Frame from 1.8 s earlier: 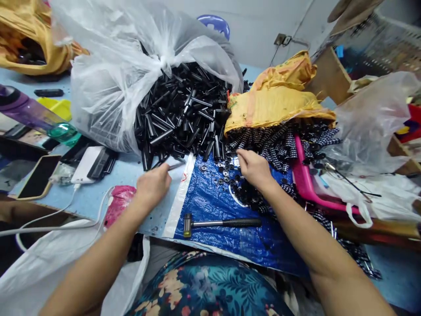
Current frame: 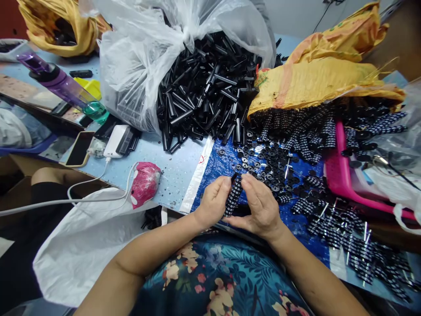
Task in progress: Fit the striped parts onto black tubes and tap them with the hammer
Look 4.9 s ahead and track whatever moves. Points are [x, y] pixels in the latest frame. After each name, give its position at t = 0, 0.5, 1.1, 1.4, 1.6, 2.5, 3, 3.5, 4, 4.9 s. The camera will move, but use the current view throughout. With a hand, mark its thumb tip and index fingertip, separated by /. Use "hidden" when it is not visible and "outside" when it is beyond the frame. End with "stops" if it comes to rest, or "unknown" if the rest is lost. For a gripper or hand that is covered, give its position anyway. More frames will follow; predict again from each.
small hammer with yellow tip: hidden hidden [239, 182] [231, 204] [215, 207] [235, 213] stops
black-and-white striped part: hidden hidden hidden hidden hidden [307, 209] [226, 192] [223, 190] [221, 193] [205, 191]
small black round cap: hidden hidden hidden hidden hidden hidden hidden [243, 175] [237, 183] hidden
left hand: [231, 179]/[237, 187] [234, 186]/[234, 189] [209, 187]/[203, 185] [210, 189]/[203, 184] [206, 183]/[201, 183] [254, 205]/[247, 206] [236, 175]/[235, 186] [239, 182]/[238, 191] [235, 181]/[233, 187] [212, 173]/[214, 183]
right hand: [226, 213]/[246, 183] [222, 213]/[238, 180] [243, 194]/[239, 189] [230, 205]/[224, 197] [225, 212]/[221, 205] [296, 215]/[312, 200] [252, 177]/[246, 170] [250, 172]/[247, 174] [240, 188]/[238, 179] [216, 143]/[214, 144]

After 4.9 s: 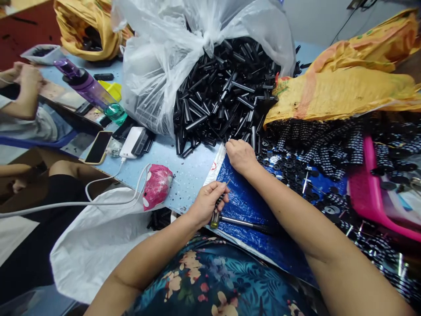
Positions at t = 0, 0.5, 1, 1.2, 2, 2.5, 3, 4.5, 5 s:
black-and-white striped part: [219, 200] [220, 198] [232, 201] [233, 200] [227, 196] [230, 197] [242, 199] [242, 205] [244, 207]
small black round cap: hidden [244, 170] [250, 187] [250, 188] [263, 170] hidden hidden hidden hidden
small black round cap: hidden hidden hidden hidden hidden hidden [260, 184] [264, 195] [260, 200]
left hand: [228, 182]/[228, 192] [231, 181]/[231, 190] [247, 192]/[243, 201] [248, 194]/[242, 203] [238, 179]/[238, 186] [241, 182]/[241, 189] [254, 188]/[254, 195] [255, 200]/[248, 201] [258, 205]/[249, 207]
right hand: [231, 149]/[228, 150] [243, 165]/[242, 165] [254, 187]/[251, 182] [253, 189]/[250, 184] [267, 171]/[263, 166] [270, 155]/[264, 155] [264, 187]/[258, 180] [263, 201]/[259, 191] [262, 204]/[257, 194]

